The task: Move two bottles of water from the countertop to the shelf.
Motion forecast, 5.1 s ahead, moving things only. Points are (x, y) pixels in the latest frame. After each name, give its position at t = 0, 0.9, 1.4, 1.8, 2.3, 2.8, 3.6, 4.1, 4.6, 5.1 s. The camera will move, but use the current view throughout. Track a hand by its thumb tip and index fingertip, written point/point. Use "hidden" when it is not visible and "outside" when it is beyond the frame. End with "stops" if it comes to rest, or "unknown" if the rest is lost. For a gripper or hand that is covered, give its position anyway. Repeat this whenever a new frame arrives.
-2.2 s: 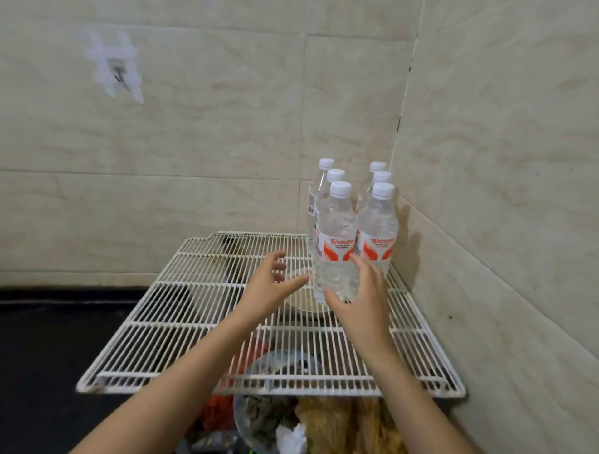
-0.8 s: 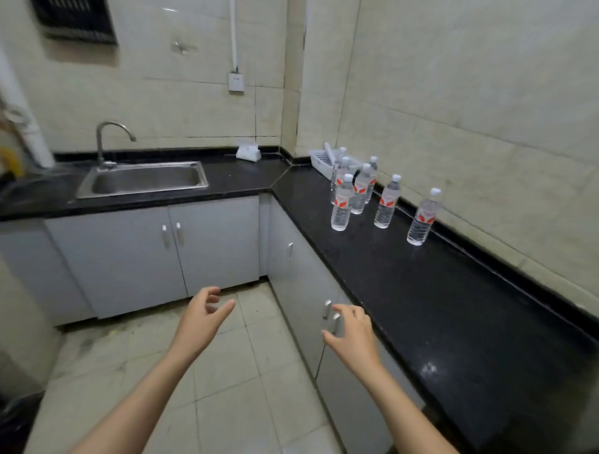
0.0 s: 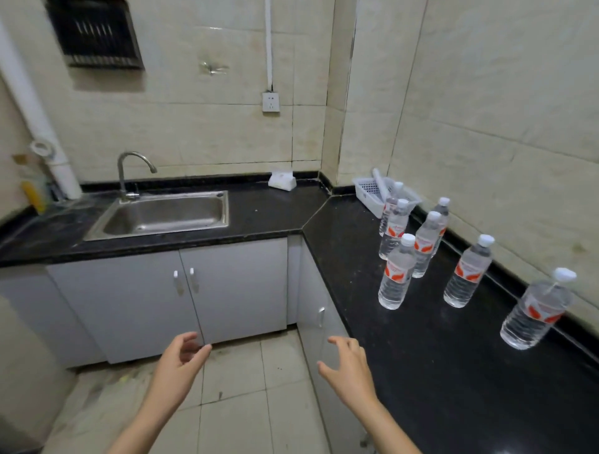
clear water bottle with red label: (389, 208) (389, 208) (389, 208) (389, 208) (392, 209) (376, 211) (346, 218) (332, 289) (420, 424) outside
clear water bottle with red label: (394, 230) (394, 230) (394, 230) (392, 227) (388, 229) (388, 224) (346, 257) (283, 361) outside outside
left hand: (210, 347)/(201, 335) (282, 237)/(280, 236) (339, 217)/(337, 216) (377, 213)/(378, 205) (391, 214)/(396, 205) (374, 216)/(380, 209) (344, 224)/(352, 214) (318, 299)/(340, 288) (394, 432)/(437, 428) outside
right hand: (318, 356)/(328, 331) (338, 252)/(357, 242) (376, 230)/(406, 232) (384, 222)/(407, 218) (380, 226)/(400, 225) (381, 219)/(406, 220) (346, 254)/(363, 258) (290, 353)/(298, 380) outside outside

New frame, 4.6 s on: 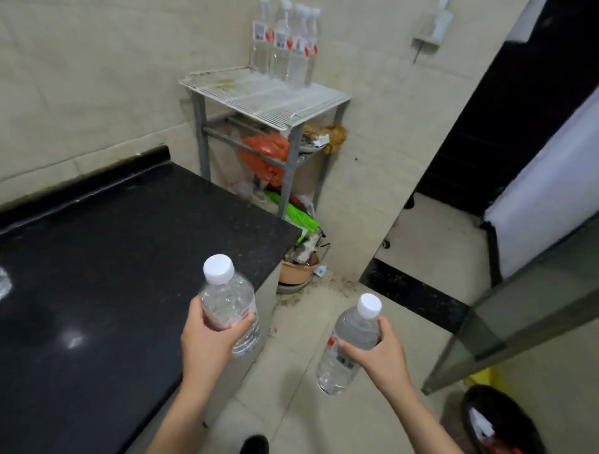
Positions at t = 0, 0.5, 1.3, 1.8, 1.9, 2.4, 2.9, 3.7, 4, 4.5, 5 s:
clear water bottle with red label: (230, 307) (293, 240) (352, 135) (354, 55) (346, 47) (314, 55) (316, 56) stops
clear water bottle with red label: (348, 345) (375, 282) (394, 147) (389, 69) (382, 57) (330, 54) stops
left hand: (256, 319)/(226, 294) (314, 246)/(293, 231) (369, 137)/(351, 125) (369, 67)/(356, 47) (361, 58)/(348, 40) (330, 56)/(311, 46) (328, 57)/(310, 44) (325, 130)/(312, 127) (339, 188)/(328, 195) (414, 343)/(412, 380) outside
right hand: (336, 347)/(359, 317) (368, 274)/(385, 261) (391, 143)/(399, 131) (387, 67)/(398, 54) (381, 54)/(391, 42) (329, 44)/(334, 33) (327, 50)/(334, 25) (328, 111)/(322, 96) (322, 153)/(312, 134) (357, 293)/(340, 285) (333, 396)/(304, 403)

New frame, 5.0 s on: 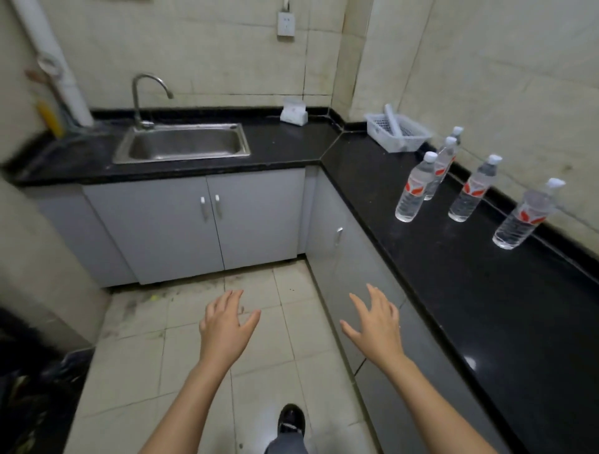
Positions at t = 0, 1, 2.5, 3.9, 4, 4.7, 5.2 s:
clear water bottle with red label: (453, 142) (453, 142) (453, 142) (369, 155) (367, 168) (445, 263) outside
clear water bottle with red label: (440, 168) (440, 168) (435, 171) (365, 185) (358, 203) (405, 367) outside
left hand: (255, 306)/(239, 285) (282, 151)/(276, 147) (421, 155)/(429, 146) (360, 165)/(380, 171) (356, 177)/(378, 185) (429, 274)/(467, 288) outside
right hand: (344, 336)/(355, 312) (341, 179)/(354, 170) (430, 158)/(451, 162) (363, 166)/(380, 176) (359, 182)/(376, 192) (414, 328)/(450, 376) outside

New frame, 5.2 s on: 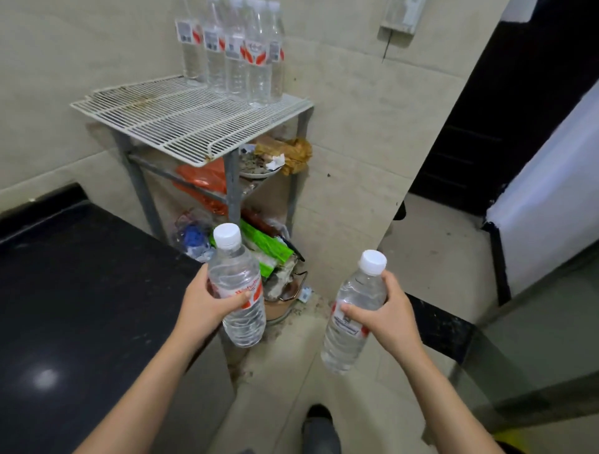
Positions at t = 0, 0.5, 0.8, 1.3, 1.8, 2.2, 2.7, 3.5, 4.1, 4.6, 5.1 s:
clear water bottle with red label: (237, 286) (276, 135) (211, 54) (142, 36) (136, 36) (141, 38) stops
clear water bottle with red label: (354, 313) (360, 173) (299, 80) (189, 30) (170, 38) stops
left hand: (253, 300)/(239, 265) (300, 150)/(264, 123) (229, 61)/(198, 40) (158, 41)/(134, 23) (146, 39)/(129, 20) (150, 38)/(131, 24) (141, 60)/(115, 60) (39, 397)/outside unknown
right hand: (337, 308)/(361, 272) (351, 166)/(362, 134) (291, 71)/(306, 41) (175, 8)/outside (154, 16)/(171, 2) (161, 23)/(171, 6) (189, 53)/(185, 49) (171, 224)/(139, 213) outside outside outside

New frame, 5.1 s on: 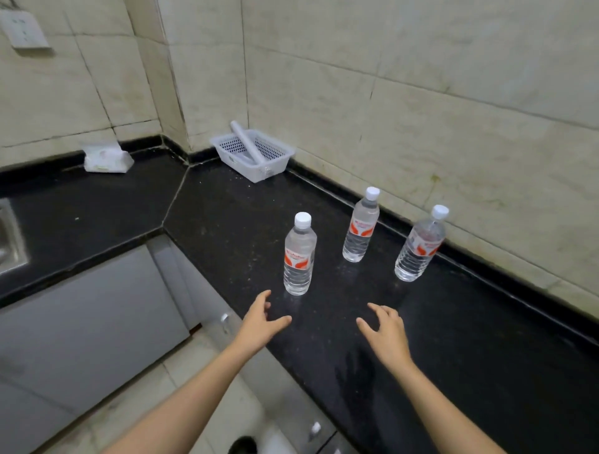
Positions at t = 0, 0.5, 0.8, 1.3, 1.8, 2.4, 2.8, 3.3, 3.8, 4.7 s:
clear water bottle with red label: (299, 256) (304, 254) (300, 245) (300, 243) (301, 245) (316, 268) (394, 445) outside hidden hidden
clear water bottle with red label: (360, 226) (360, 226) (361, 226) (363, 227) (360, 256) (410, 354) outside hidden hidden hidden
left hand: (291, 318)/(270, 291) (319, 249)/(307, 218) (314, 224)/(302, 210) (313, 223)/(303, 211) (316, 230)/(307, 212) (336, 263)/(330, 236) outside/(426, 414) outside unknown
right hand: (357, 319)/(368, 304) (353, 238)/(385, 227) (349, 221)/(390, 212) (351, 215)/(376, 210) (351, 245)/(375, 242) (401, 337)/(436, 340) outside unknown

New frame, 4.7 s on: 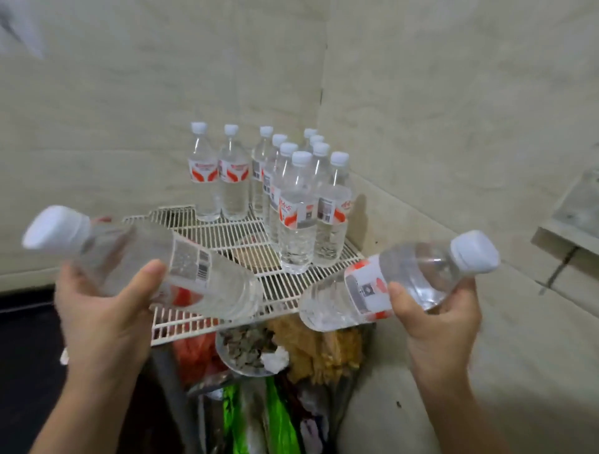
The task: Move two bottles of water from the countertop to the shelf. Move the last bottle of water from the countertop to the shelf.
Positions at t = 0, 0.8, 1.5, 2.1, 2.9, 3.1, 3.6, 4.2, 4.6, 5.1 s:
clear water bottle with red label: (154, 267) (175, 176) (192, 177) (194, 182) hidden hidden hidden hidden hidden hidden
clear water bottle with red label: (393, 283) (222, 176) (228, 181) (227, 179) hidden hidden hidden hidden hidden hidden
left hand: (155, 249)/(131, 222) (199, 162)/(178, 144) (207, 153)/(198, 144) (146, 220)/(118, 208) unknown
right hand: (377, 290)/(418, 256) (205, 159)/(241, 144) (230, 158)/(249, 151) (191, 221)/(208, 197) outside unknown

